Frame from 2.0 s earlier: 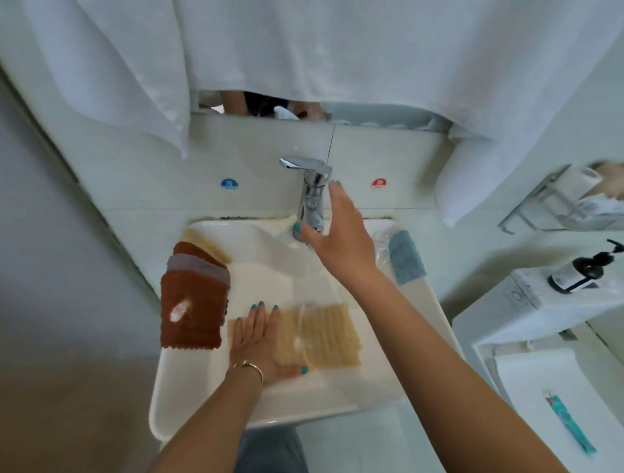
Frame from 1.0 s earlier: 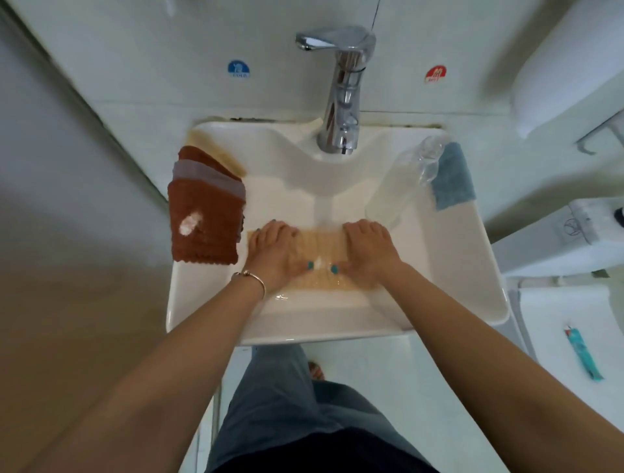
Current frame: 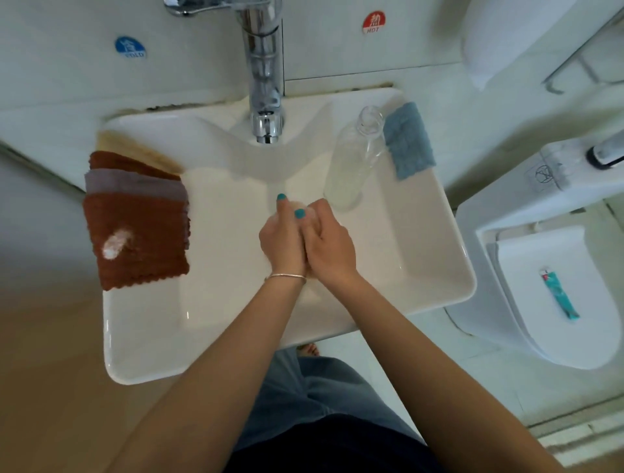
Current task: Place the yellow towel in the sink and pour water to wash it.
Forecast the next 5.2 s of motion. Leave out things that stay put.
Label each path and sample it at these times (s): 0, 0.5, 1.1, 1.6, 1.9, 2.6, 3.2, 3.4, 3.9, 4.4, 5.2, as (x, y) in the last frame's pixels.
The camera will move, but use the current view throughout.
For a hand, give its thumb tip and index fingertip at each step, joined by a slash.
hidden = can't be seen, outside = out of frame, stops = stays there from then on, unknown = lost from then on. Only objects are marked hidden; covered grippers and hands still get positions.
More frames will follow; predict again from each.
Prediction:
yellow towel: (304, 226) (306, 244) (288, 256) (306, 271) (302, 273) (288, 242) (336, 197) (344, 166) (325, 186) (312, 190) (307, 229)
left hand: (286, 198)/(304, 221) (303, 184)/(312, 205) (300, 184)/(309, 202) (322, 201)/(313, 229) (321, 196)/(319, 219) (304, 165)/(288, 193) (310, 136)/(312, 175) (331, 148)/(325, 185) (324, 136)/(320, 175) (316, 137)/(317, 178) (327, 138)/(325, 172)
right hand: (302, 212)/(309, 225) (304, 194)/(316, 217) (302, 193)/(304, 220) (337, 191)/(329, 218) (327, 184)/(323, 207) (298, 187)/(309, 213) (363, 167)/(362, 191) (336, 152)/(342, 182) (322, 165)/(328, 194) (314, 164)/(318, 197) (320, 160)/(320, 186)

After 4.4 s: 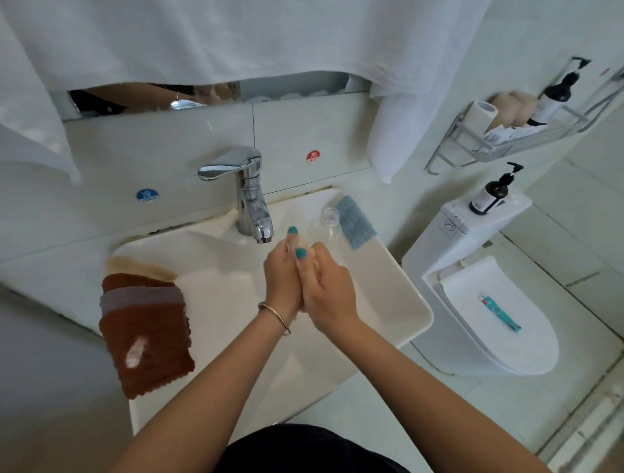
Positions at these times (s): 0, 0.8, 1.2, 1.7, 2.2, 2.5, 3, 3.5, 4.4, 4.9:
yellow towel: (304, 268) (305, 297) (323, 303) (321, 302) (327, 301) (318, 269) (305, 263) (320, 299) (327, 301) (324, 304)
left hand: (298, 233)/(305, 259) (305, 232)/(310, 254) (318, 237)/(319, 261) (308, 235)/(310, 260) (315, 240)/(320, 261) (308, 233)/(302, 256) (284, 241)/(291, 259) (312, 236)/(313, 260) (313, 233)/(323, 253) (314, 233)/(318, 256)
right hand: (303, 251)/(311, 272) (306, 247)/(308, 265) (320, 242)/(322, 259) (314, 237)/(315, 255) (318, 238)/(320, 248) (327, 229)/(331, 247) (307, 259)/(317, 277) (319, 240)/(320, 263) (321, 238)/(321, 257) (315, 239)/(317, 255)

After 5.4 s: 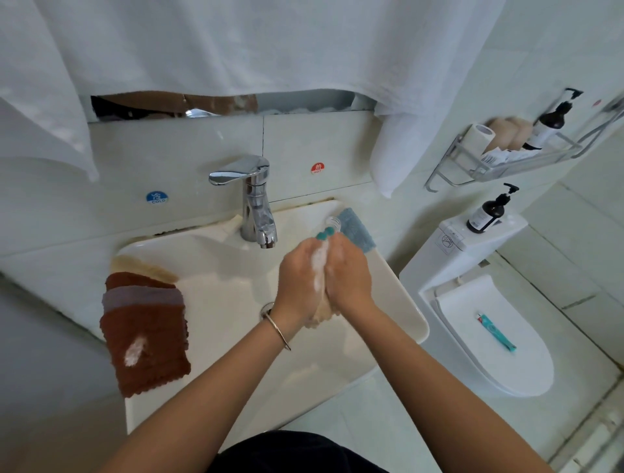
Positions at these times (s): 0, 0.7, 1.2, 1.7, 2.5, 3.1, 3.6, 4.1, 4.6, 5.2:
yellow towel: (324, 305) (336, 310) (329, 306) (334, 298) (330, 296) (329, 260) (332, 298) (337, 291) (328, 281) (317, 271)
left hand: (319, 239)/(324, 257) (328, 252)/(329, 273) (315, 233)/(326, 263) (318, 228)/(330, 254) (319, 226)/(330, 250) (301, 232)/(300, 247) (321, 234)/(328, 255) (330, 218)/(336, 241) (323, 201)/(329, 222) (314, 189)/(319, 216)
right hand: (325, 241)/(320, 259) (339, 242)/(337, 264) (326, 238)/(330, 265) (332, 234)/(334, 261) (329, 232)/(324, 249) (353, 231)/(350, 234) (332, 229)/(335, 248) (340, 217)/(342, 237) (336, 195)/(337, 219) (320, 203)/(325, 219)

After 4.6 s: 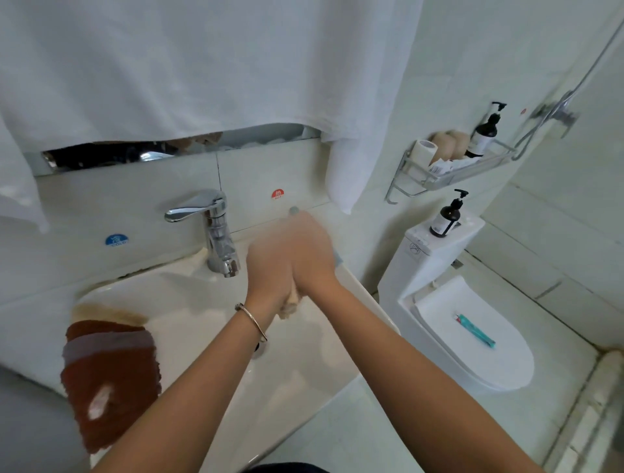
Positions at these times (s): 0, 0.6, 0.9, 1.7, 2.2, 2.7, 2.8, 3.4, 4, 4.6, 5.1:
yellow towel: (291, 300) (278, 292) (273, 291) (269, 296) (276, 291) (285, 262) (283, 259) (289, 301) (271, 301) (274, 308) (265, 303)
left hand: (278, 225)/(284, 244) (268, 215)/(274, 239) (259, 213)/(268, 236) (259, 218)/(264, 241) (267, 221)/(274, 234) (265, 222)/(264, 245) (262, 223)/(259, 247) (262, 237)/(277, 257) (257, 231)/(267, 251) (256, 245)/(263, 264) (245, 236)/(252, 258)
right hand: (290, 218)/(291, 240) (275, 228)/(281, 242) (270, 228)/(278, 249) (265, 233)/(275, 256) (275, 224)/(283, 240) (291, 217)/(301, 240) (288, 223)/(295, 236) (270, 224)/(280, 248) (263, 245)/(272, 263) (266, 251)/(275, 272) (258, 243)/(265, 264)

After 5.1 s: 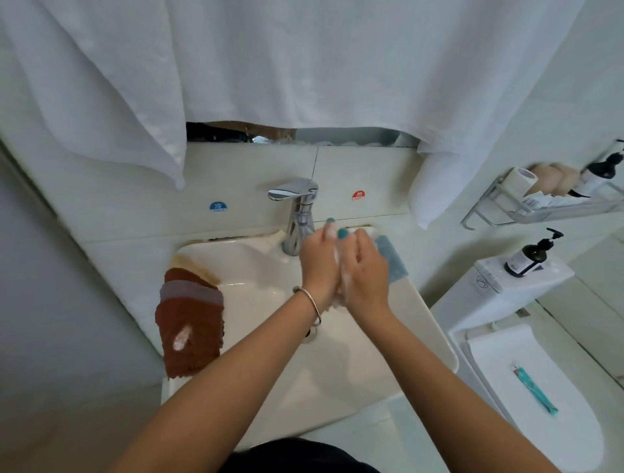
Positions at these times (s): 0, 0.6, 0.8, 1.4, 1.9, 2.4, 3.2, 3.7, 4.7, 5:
yellow towel: (339, 293) (339, 298) (356, 276) (340, 252) (348, 282) (360, 297) (312, 324) (303, 329) (308, 327) (309, 328)
left hand: (331, 226)/(337, 248) (332, 230)/(339, 250) (360, 225)/(356, 248) (328, 216)/(336, 235) (344, 226)/(348, 251) (351, 262)/(346, 288) (284, 312)/(300, 306) (271, 330)/(295, 302) (293, 347)/(287, 301) (292, 346)/(286, 299)
right hand: (345, 235)/(349, 256) (343, 237)/(347, 260) (365, 225)/(364, 248) (338, 240)/(344, 259) (357, 238)/(359, 260) (371, 255)/(369, 278) (346, 323)/(340, 310) (334, 341)/(332, 315) (285, 218)/(283, 185) (280, 213)/(272, 184)

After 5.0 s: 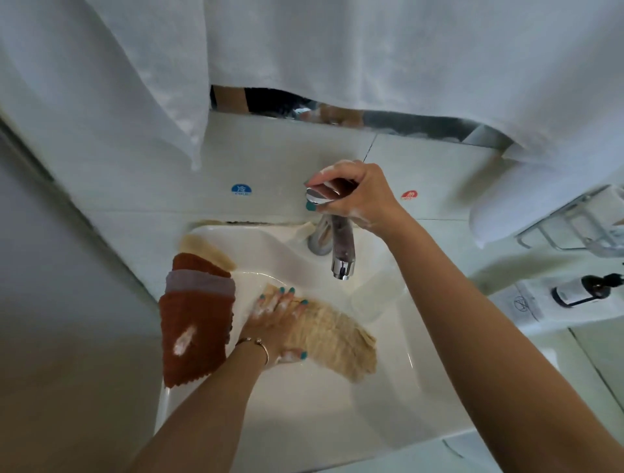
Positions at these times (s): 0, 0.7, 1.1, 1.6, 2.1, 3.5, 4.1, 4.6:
yellow towel: (324, 335) (324, 334) (323, 334) (307, 341) (299, 347) (328, 327) (313, 330) (311, 325)
chrome faucet handle: (330, 191) (336, 183) (342, 184) stops
left hand: (303, 351)/(303, 298) (305, 354)/(305, 301) (305, 354)/(295, 305) (291, 355)/(283, 315) (293, 366)/(272, 351) (322, 301)/(321, 319) (303, 315)/(306, 307) (300, 297)/(299, 311)
right hand: (315, 214)/(311, 177) (319, 205)/(319, 178) (336, 226)/(355, 181) (327, 348)/(335, 317) (319, 350)/(325, 342) (338, 304)/(338, 307) (317, 299)/(322, 307) (332, 295)/(325, 299)

